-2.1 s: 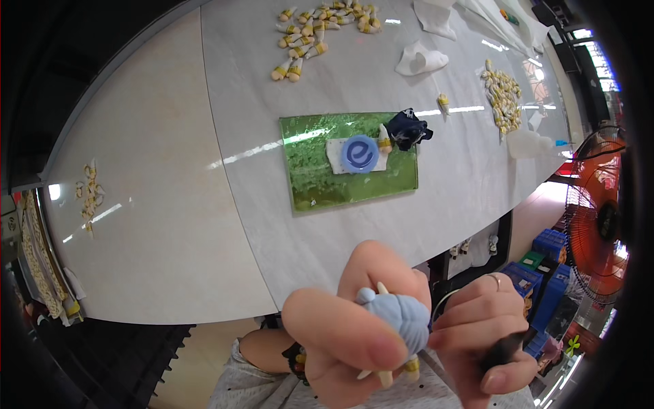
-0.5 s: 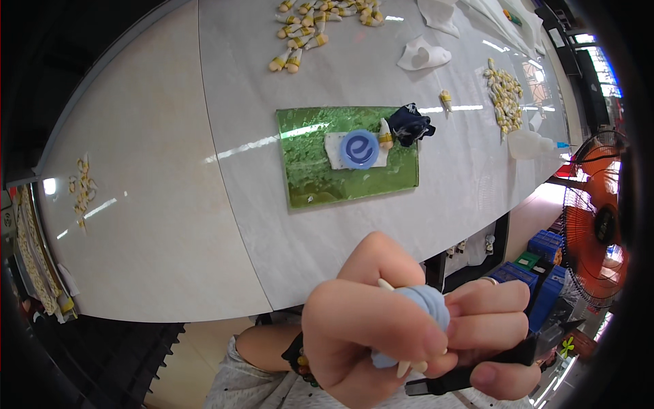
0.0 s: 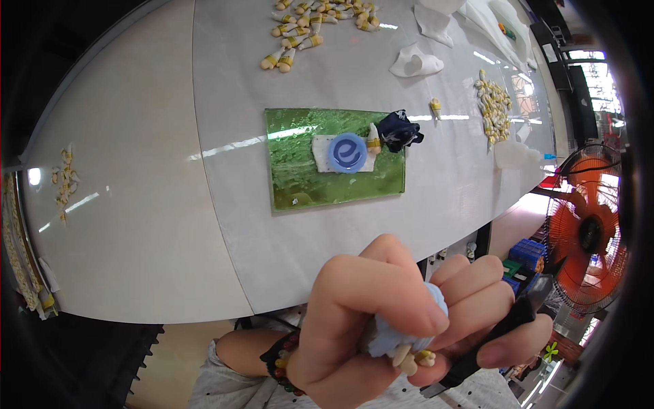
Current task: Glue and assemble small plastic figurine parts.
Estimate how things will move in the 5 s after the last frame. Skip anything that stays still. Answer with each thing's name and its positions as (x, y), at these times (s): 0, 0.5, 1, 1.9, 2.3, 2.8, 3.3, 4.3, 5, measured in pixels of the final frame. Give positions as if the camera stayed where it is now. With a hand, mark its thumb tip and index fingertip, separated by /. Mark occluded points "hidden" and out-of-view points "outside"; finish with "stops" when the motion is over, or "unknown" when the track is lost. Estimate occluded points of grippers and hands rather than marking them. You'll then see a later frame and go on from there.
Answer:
blue-haired elf figurine: (401, 335) (415, 314) (419, 316) (359, 298) (377, 329) (349, 333) (349, 322) (339, 310) (334, 318)
black utility knife: (496, 337) (497, 337) (486, 357) (466, 361) (420, 376) (396, 379) (396, 370) (474, 244) (434, 175)
left hand: (385, 384)/(402, 320) (403, 366)/(402, 333) (409, 389)/(410, 361) (364, 355)/(340, 260) (374, 378)/(326, 316) (333, 373)/(341, 325) (353, 371)/(325, 329) (356, 352)/(327, 292) (340, 353)/(316, 282)
right hand: (385, 372)/(490, 355) (432, 376)/(488, 355) (410, 376)/(482, 361) (432, 392)/(488, 354) (395, 396)/(436, 390) (384, 377)/(411, 393) (389, 377)/(429, 388) (470, 200)/(477, 188) (515, 202)/(554, 184)

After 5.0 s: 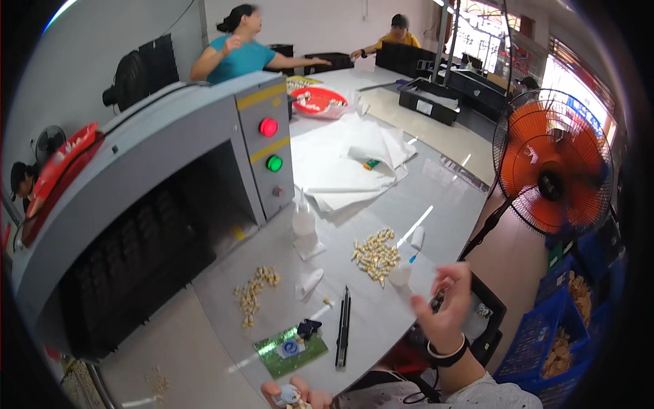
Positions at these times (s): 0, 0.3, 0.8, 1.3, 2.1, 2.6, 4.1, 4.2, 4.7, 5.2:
blue-haired elf figurine: (291, 398) (308, 399) outside (319, 408) (319, 407) (305, 405) (291, 390) (293, 390) (324, 401) (339, 407)
black utility knife: (343, 327) (343, 327) (343, 327) (343, 327) (343, 327) (343, 327) (358, 336) (359, 334) (388, 331) (388, 369)
small glue bottle with blue nozzle: (402, 273) (417, 256) (415, 351) (385, 378) (383, 378) (431, 263) (405, 272) stops
left hand: outside/(279, 387) outside/(292, 397) outside/(302, 408) outside/(315, 399) outside/(317, 397) outside/(298, 393) (291, 400)/(277, 371) (293, 400)/(278, 372) outside/(312, 392) outside/(331, 394)
right hand: (407, 300)/(431, 262) (413, 267)/(420, 247) (431, 362)/(394, 343) (403, 379)/(365, 380) (398, 376)/(364, 379) (430, 272)/(434, 245) (354, 330)/(357, 321) (360, 327)/(358, 321) (419, 327)/(410, 320) (397, 373)/(397, 370)

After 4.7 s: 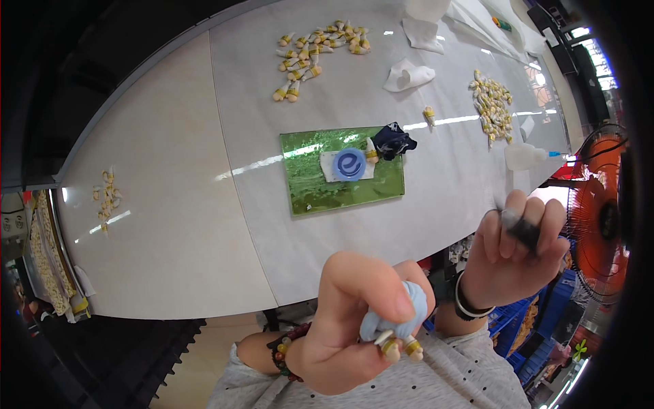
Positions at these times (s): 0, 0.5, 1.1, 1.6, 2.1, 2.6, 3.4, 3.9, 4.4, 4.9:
blue-haired elf figurine: (396, 322) (407, 335) (414, 333) (421, 333) (404, 343) (402, 342) (410, 335) (414, 335) (415, 330) (377, 325)
black utility knife: (519, 227) (526, 304) (519, 309) (530, 317) (505, 335) (512, 334) (546, 327) (539, 334) (543, 336) (510, 350)
left hand: (391, 347)/(389, 299) (392, 347)/(417, 313) (415, 360)/(422, 304) (405, 355)/(441, 309) (398, 354)/(414, 331) (400, 354)/(406, 331) (407, 350)/(418, 321) (400, 358)/(427, 316) (395, 358)/(433, 304) (381, 379)/(350, 308)
right hand: (566, 252)/(545, 230) (543, 319)/(524, 305) (471, 338)/(475, 327) (467, 350)/(472, 337) (479, 361)/(478, 344) (468, 356)/(470, 341) (472, 354)/(476, 341) (458, 360)/(468, 346) (453, 358)/(462, 345) (500, 402)/(482, 351)

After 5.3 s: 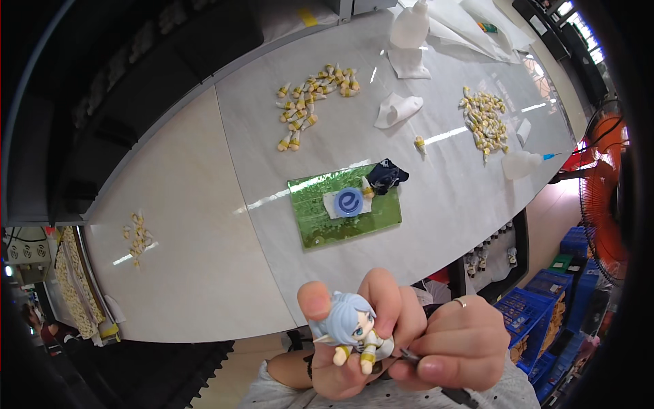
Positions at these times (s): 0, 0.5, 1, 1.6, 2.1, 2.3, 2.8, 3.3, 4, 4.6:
blue-haired elf figurine: (353, 329) (362, 336) (370, 336) (376, 331) (384, 335) (381, 328) (382, 326) (378, 325) (383, 337) (388, 335)
black utility knife: (445, 383) (404, 367) (409, 368) (415, 366) (413, 363) (409, 356) (440, 391) (450, 380) (410, 372) (426, 371)
left hand: (364, 366)/(308, 310) (375, 373)/(332, 333) (378, 370)/(343, 325) (386, 369)/(351, 316) (396, 370)/(372, 312) (394, 365)/(368, 307) (384, 357)/(358, 304) (381, 357)/(357, 294) (385, 372)/(353, 316) (394, 370)/(371, 312)
right hand: (390, 361)/(426, 360) (391, 366)/(410, 377) (393, 380)/(426, 381) (396, 374)/(434, 375) (403, 374)/(422, 371) (397, 369)/(418, 368) (388, 369)/(425, 367) (396, 360)/(435, 360) (399, 380)/(420, 392) (402, 384)/(437, 386)

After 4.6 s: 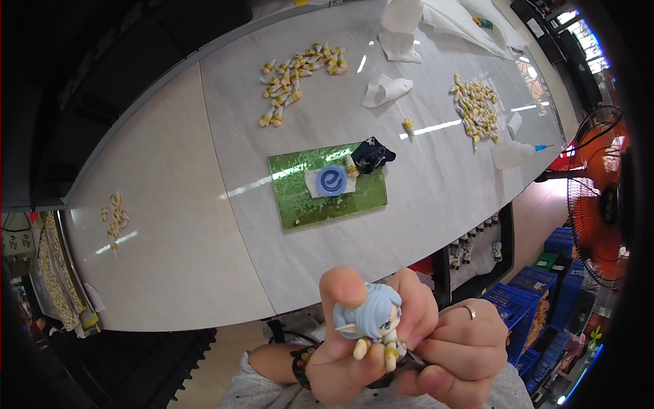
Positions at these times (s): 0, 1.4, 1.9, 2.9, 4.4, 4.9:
blue-haired elf figurine: (374, 323) (255, 306) hidden hidden hidden hidden
black utility knife: (419, 363) (444, 164) (444, 164) (444, 164) hidden hidden
blue-haired elf figurine: outside outside outside hidden (504, 13) (489, 19)
left hand: (382, 362)/(355, 298) (254, 342)/(228, 281) (175, 304)/(159, 272) (177, 288)/(181, 289) (172, 291)/(170, 273) (173, 294)/(173, 275)
right hand: (390, 377)/(430, 379) outside outside unknown

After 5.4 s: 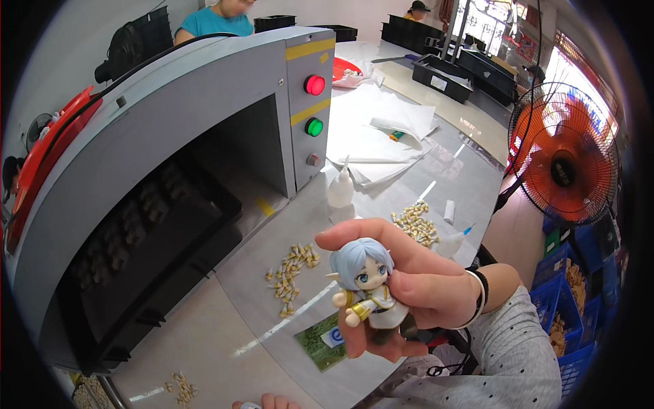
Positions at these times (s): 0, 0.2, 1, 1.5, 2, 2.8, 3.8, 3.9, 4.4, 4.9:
blue-haired elf figurine: (249, 406) (250, 406) outside outside (251, 408) hidden outside outside outside outside
blue-haired elf figurine: (369, 288) (365, 299) (349, 334) (341, 321) (350, 300) (336, 295) (171, 240) (174, 237) (160, 234) (157, 235)
right hand: (396, 268)/(324, 233) (391, 292)/(325, 233) (373, 358)/(308, 280) (368, 305)/(299, 281) (370, 274)/(319, 291) (340, 273)/(300, 288) (170, 255)/(181, 234) (167, 256)/(180, 238) (153, 243)/(169, 230) (163, 234)/(165, 237)

